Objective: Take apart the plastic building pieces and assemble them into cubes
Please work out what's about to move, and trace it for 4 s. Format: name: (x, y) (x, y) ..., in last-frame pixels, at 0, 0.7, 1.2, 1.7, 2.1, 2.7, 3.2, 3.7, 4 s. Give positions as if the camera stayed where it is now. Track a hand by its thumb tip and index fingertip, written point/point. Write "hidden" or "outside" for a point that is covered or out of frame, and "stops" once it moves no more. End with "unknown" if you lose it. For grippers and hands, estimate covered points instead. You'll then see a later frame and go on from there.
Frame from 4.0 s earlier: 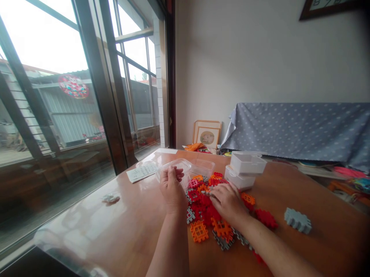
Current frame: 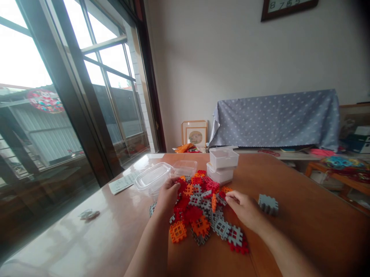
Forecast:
red solid building piece: hidden (212, 195) (233, 194) (238, 202) (241, 198) (245, 198) (241, 203) stops
left hand: (182, 184)/(182, 180) (211, 198)/(207, 187) (216, 195)/(212, 188) (208, 196)/(210, 192) (221, 208)/(225, 205) (229, 209)/(231, 212) (227, 201)/(232, 196) (233, 193)/(240, 196) (232, 188)/(242, 194)
right hand: (227, 198)/(224, 198) (217, 209)/(216, 183) (235, 202)/(231, 186) (242, 209)/(235, 196) (246, 204)/(239, 191) (248, 203)/(242, 190) (244, 210)/(237, 199) (254, 203)/(247, 197) (252, 204)/(245, 195)

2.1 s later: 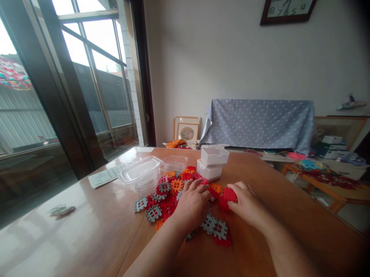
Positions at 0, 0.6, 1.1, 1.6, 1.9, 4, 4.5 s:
left hand: (210, 205)/(214, 201) (216, 205)/(218, 208) (215, 197)/(220, 193) (222, 190)/(228, 193) (222, 185)/(230, 191) (222, 187)/(224, 191) (190, 184)/(191, 184)
right hand: (233, 201)/(227, 188) (234, 200)/(230, 188) (231, 206)/(224, 196) (240, 200)/(234, 194) (238, 201)/(232, 192) unknown

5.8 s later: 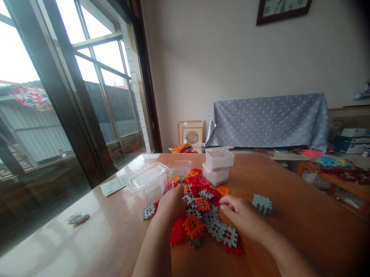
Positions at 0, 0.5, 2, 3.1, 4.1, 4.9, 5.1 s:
red solid building piece: hidden (197, 193) (232, 203) stops
left hand: (181, 202)/(183, 199) (193, 191)/(191, 188) (207, 188)/(204, 189) (208, 204)/(213, 196) (207, 197)/(208, 197) (203, 202)/(204, 195) (201, 202)/(203, 198)
right hand: (223, 206)/(220, 207) (220, 204)/(216, 192) (240, 211)/(232, 199) (230, 197)/(224, 194) (239, 191)/(233, 189) (231, 198)/(226, 199) (238, 192)/(233, 190)

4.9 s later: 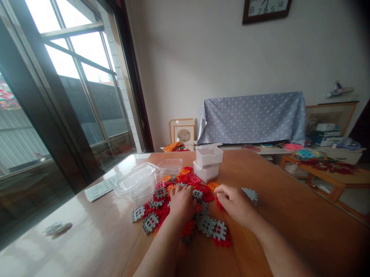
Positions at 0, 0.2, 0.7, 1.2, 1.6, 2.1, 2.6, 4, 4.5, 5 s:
red solid building piece: hidden hidden hidden hidden hidden hidden hidden hidden (206, 190) (220, 189)
left hand: (193, 200)/(195, 193) (192, 200)/(194, 195) (190, 199)/(192, 194) (179, 184)/(180, 183) (195, 199)/(198, 199) (203, 197)/(203, 201) (205, 202)/(202, 204) (194, 195)/(193, 198) (201, 187)/(199, 192) (204, 187)/(202, 190)
right hand: (220, 194)/(215, 195) (226, 188)/(222, 186) (227, 187)/(222, 183) (222, 189)/(219, 188) (220, 190)/(216, 188) (219, 189)/(215, 189) (220, 189)/(215, 190) (220, 189)/(216, 189) (215, 197)/(212, 179) (222, 194)/(219, 180)

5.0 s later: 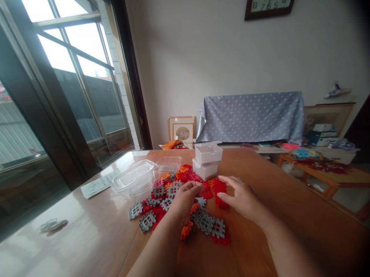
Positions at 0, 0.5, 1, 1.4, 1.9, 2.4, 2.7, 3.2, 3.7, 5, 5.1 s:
red solid building piece: (219, 187) (222, 195) stops
orange lattice building piece: (186, 230) (186, 230) (186, 230) (186, 230) (186, 230) (186, 230) (177, 227) (176, 211) hidden hidden hidden
left hand: (203, 185)/(201, 188) (191, 179)/(189, 184) (192, 180)/(190, 184) (190, 179)/(189, 184) (179, 176)/(178, 180) (177, 185)/(175, 182) (179, 188)/(179, 187) (175, 182)/(177, 184) (166, 175)/(168, 178) (163, 174)/(165, 179) (164, 173)/(165, 178)
right hand: (221, 192)/(218, 178) (225, 200)/(220, 189) (225, 201)/(219, 192) (227, 197)/(220, 189) (226, 191)/(220, 185) (188, 247)/(186, 201) (183, 239)/(181, 206) (193, 205)/(189, 195) (183, 228)/(177, 201) (180, 219)/(171, 207) (181, 219)/(173, 209)

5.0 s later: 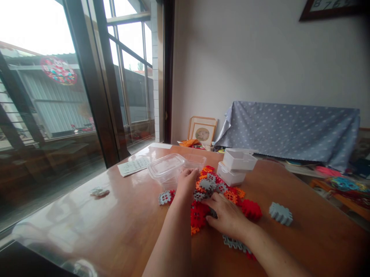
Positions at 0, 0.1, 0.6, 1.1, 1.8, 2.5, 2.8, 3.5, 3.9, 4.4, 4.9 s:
red solid building piece: hidden hidden (205, 205) (232, 201) (240, 195) (241, 195) (248, 202) (255, 203) stops
left hand: (200, 169)/(199, 174) (200, 169)/(199, 174) (204, 170)/(203, 174) (225, 182)/(224, 188) (222, 189)/(220, 186) (244, 194)/(237, 195) (248, 197)/(241, 200) (243, 190)/(236, 195) (245, 191)/(237, 195) (239, 194)/(235, 194) (233, 204)/(238, 193)
right hand: (211, 217)/(201, 203) (211, 216)/(202, 204) (215, 204)/(212, 208) (241, 197)/(233, 201) (249, 193)/(241, 197) (249, 198)/(245, 187) (245, 211)/(242, 190) (258, 210)/(254, 195) (255, 212)/(252, 196) (275, 191)/(272, 199) (277, 190)/(278, 204)

